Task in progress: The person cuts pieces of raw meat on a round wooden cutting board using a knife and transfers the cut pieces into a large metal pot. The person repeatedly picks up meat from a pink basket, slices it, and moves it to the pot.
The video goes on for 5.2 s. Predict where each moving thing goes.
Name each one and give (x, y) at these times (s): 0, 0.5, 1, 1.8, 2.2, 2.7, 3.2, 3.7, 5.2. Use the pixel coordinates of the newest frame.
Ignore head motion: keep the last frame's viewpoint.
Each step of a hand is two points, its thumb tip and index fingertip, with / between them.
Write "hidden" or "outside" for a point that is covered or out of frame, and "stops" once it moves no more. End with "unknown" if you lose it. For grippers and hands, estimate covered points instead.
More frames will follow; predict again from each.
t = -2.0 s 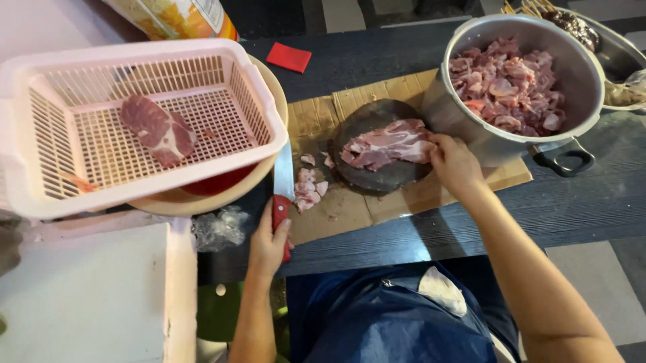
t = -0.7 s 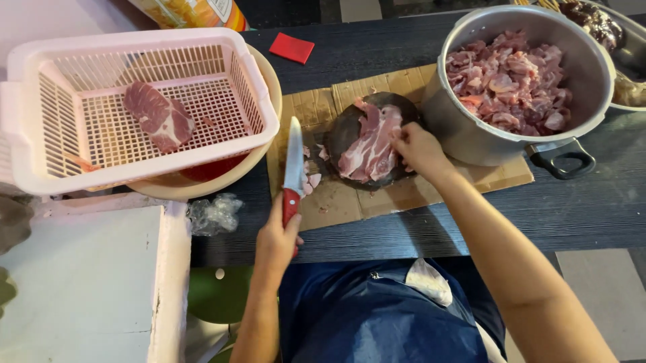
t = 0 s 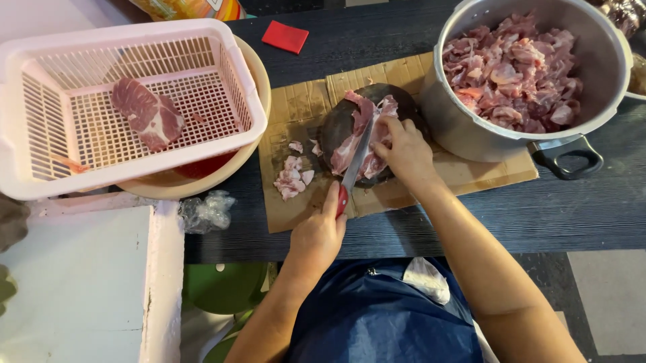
red-handled knife: (352, 171) (363, 146) (363, 147) (359, 153) (360, 153) (368, 132) (355, 165) (357, 165) (352, 154)
marbled raw meat slice: (361, 136) (357, 133) (358, 130) (358, 131) (360, 130) (363, 118) (363, 127) (361, 123) (363, 121)
raw meat strip: hidden hidden hidden (381, 145) (382, 151) (385, 143) (380, 157) (379, 155) (388, 168)
left hand: (344, 216)/(336, 183) (359, 179)/(352, 147) (355, 186)/(349, 152) (352, 199)/(344, 166) (352, 191)/(350, 157) (361, 184)/(358, 140) (335, 207)/(342, 169) (343, 201)/(345, 164) (333, 193)/(340, 157)
right hand: (373, 147)/(381, 124) (374, 148)/(381, 129) (374, 147)/(381, 127) (391, 116)/(396, 106) (387, 120)/(389, 114) (399, 131)/(402, 120) (379, 152)/(377, 141) (379, 150)/(379, 142) (389, 157)/(405, 156)

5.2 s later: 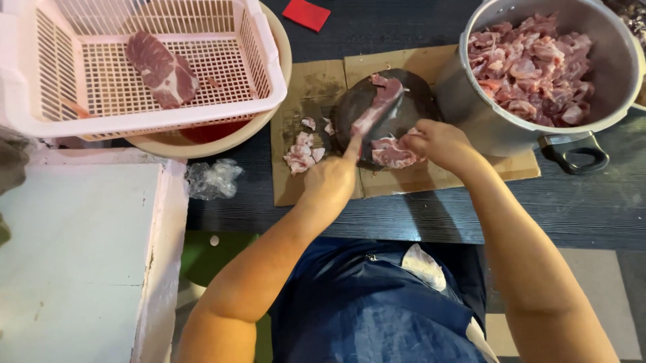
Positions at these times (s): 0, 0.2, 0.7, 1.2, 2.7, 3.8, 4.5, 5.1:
red-handled knife: (369, 131) (365, 119) (353, 126) (333, 148) (401, 159) (407, 157) (386, 149) (379, 151)
marbled raw meat slice: (378, 105) (371, 93) (373, 88) stops
raw meat strip: (399, 151) (411, 146) (408, 111) (379, 119) (371, 115) stops
left hand: (347, 168)/(356, 134) (349, 155)/(351, 120) (340, 162)/(337, 133) (334, 187)/(319, 154) (394, 190)/(385, 161) (397, 190)/(387, 160) (375, 179)/(370, 151) (370, 182)/(360, 155)
right hand: (402, 140)/(416, 141) (428, 141)/(432, 147) (399, 84)/(419, 96) (421, 136)/(422, 130) (417, 140)/(420, 136) (403, 153)/(405, 147) (469, 110)/(465, 105) (414, 135)/(415, 129)

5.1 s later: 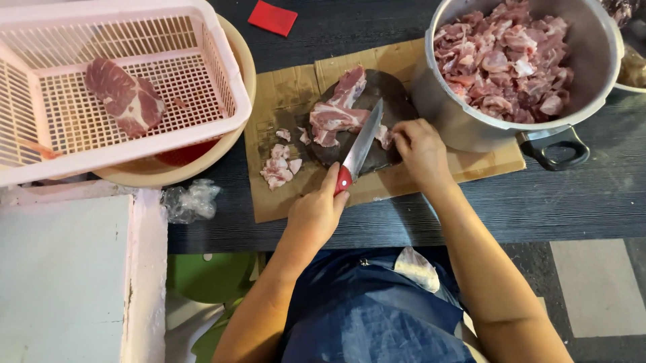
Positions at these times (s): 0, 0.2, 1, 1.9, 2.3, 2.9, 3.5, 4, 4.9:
red-handled knife: (353, 161) (355, 165) (366, 140) (345, 159) (344, 168) (349, 171) (345, 192) (348, 192) (337, 170)
left hand: (346, 195)/(335, 166) (349, 198)/(339, 170) (361, 174)/(351, 146) (339, 190)/(330, 160) (335, 203)/(329, 173) (341, 205)/(335, 175) (335, 228)/(328, 195) (338, 228)/(330, 195) (328, 202)/(322, 172)
right hand: (393, 137)/(394, 130) (382, 137)/(384, 128) (375, 149)/(375, 143) (533, 61)/(527, 61) (366, 153)/(369, 150) (372, 156)/(374, 154) (387, 138)/(387, 136) (395, 146)/(396, 139) (375, 151)/(373, 140)

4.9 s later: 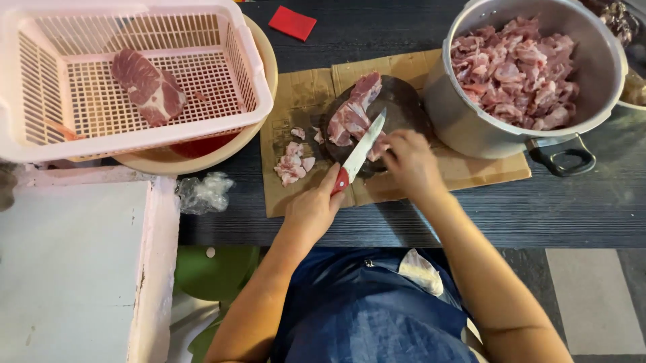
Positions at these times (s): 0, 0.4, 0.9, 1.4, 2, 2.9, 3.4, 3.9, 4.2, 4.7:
red-handled knife: (352, 164) (357, 153) (358, 152) (363, 158) (377, 152) (352, 194) (319, 190) (300, 205) (287, 201) (376, 185)
marbled raw meat slice: (360, 96) (360, 96) (360, 96) (360, 96) (360, 96) (360, 96) (360, 96) (340, 111) (300, 84) (352, 77)
raw meat strip: (350, 123) (352, 120) (357, 113) (366, 116) (370, 118) (351, 127) stops
left hand: (343, 194)/(337, 167) (344, 182)/(342, 156) (347, 181)/(345, 155) (352, 186)/(348, 160) (369, 181)/(362, 156) (340, 226)/(335, 194) (313, 225)/(303, 196) (293, 239)/(285, 212) (283, 238)/(276, 210) (361, 214)/(358, 185)
right hand: (387, 151)/(386, 140) (375, 154)/(376, 148) (381, 152)/(381, 151) (387, 150)/(387, 149) (389, 150)/(389, 148) (475, 142)/(470, 144) (401, 93)/(390, 77) (369, 98)/(366, 88) (326, 61)/(334, 53) (357, 33)/(361, 29)

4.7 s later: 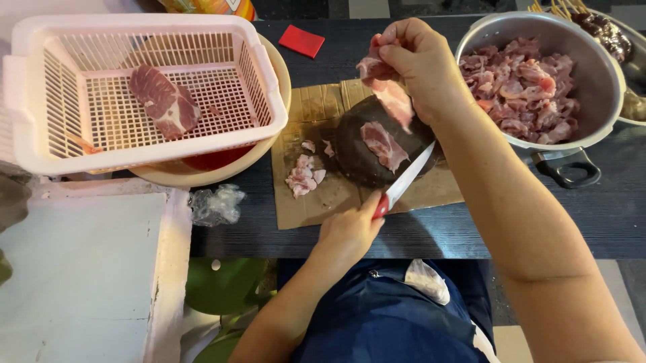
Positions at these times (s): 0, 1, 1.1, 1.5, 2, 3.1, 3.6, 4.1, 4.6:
red-handled knife: (394, 194) (385, 164) (382, 169) (396, 150) (398, 156) (384, 152) (386, 155) (387, 159) (388, 161)
marbled raw meat slice: (387, 89) (367, 122) stops
left hand: (379, 221)/(376, 193) (380, 190)/(368, 170) (377, 196)/(365, 175) (392, 175)/(380, 155) (391, 185)/(381, 160) (380, 181)/(367, 160) (382, 186)/(369, 161) (382, 193)/(370, 166) (383, 194)/(371, 167)
right hand: (381, 48)/(386, 45) (409, 144)/(410, 138) (409, 146)/(411, 140) (409, 144)/(411, 142) (409, 145)/(411, 142) (399, 143)/(402, 137) stops

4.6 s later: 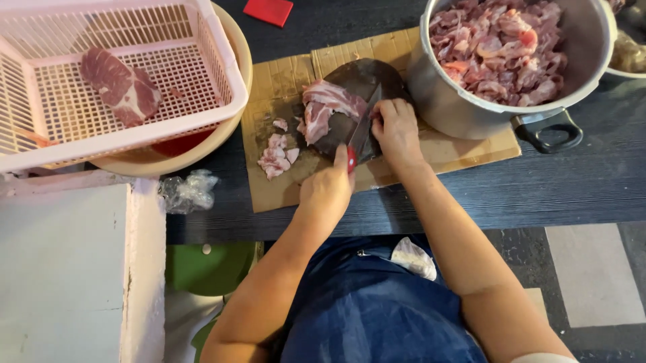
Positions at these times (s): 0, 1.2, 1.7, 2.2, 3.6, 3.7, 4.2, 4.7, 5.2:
red-handled knife: (357, 141) (348, 138) (350, 132) (353, 126) (295, 167) (292, 169) (391, 171) (380, 169) (430, 105)
marbled raw meat slice: (336, 98) (334, 104) (333, 103) (333, 101) (337, 118) (358, 111) stops
left hand: (352, 177)/(340, 149) (341, 175)/(331, 148) (346, 170)/(333, 141) (349, 166)/(338, 135) unknown
right hand: (376, 119)/(377, 112) (363, 135)/(362, 129) (362, 133)/(362, 129) (362, 131)/(363, 128) (371, 128)/(371, 127) (449, 68)/(447, 73) (468, 61)/(486, 29) (469, 63)/(483, 36) (472, 62)/(483, 37)

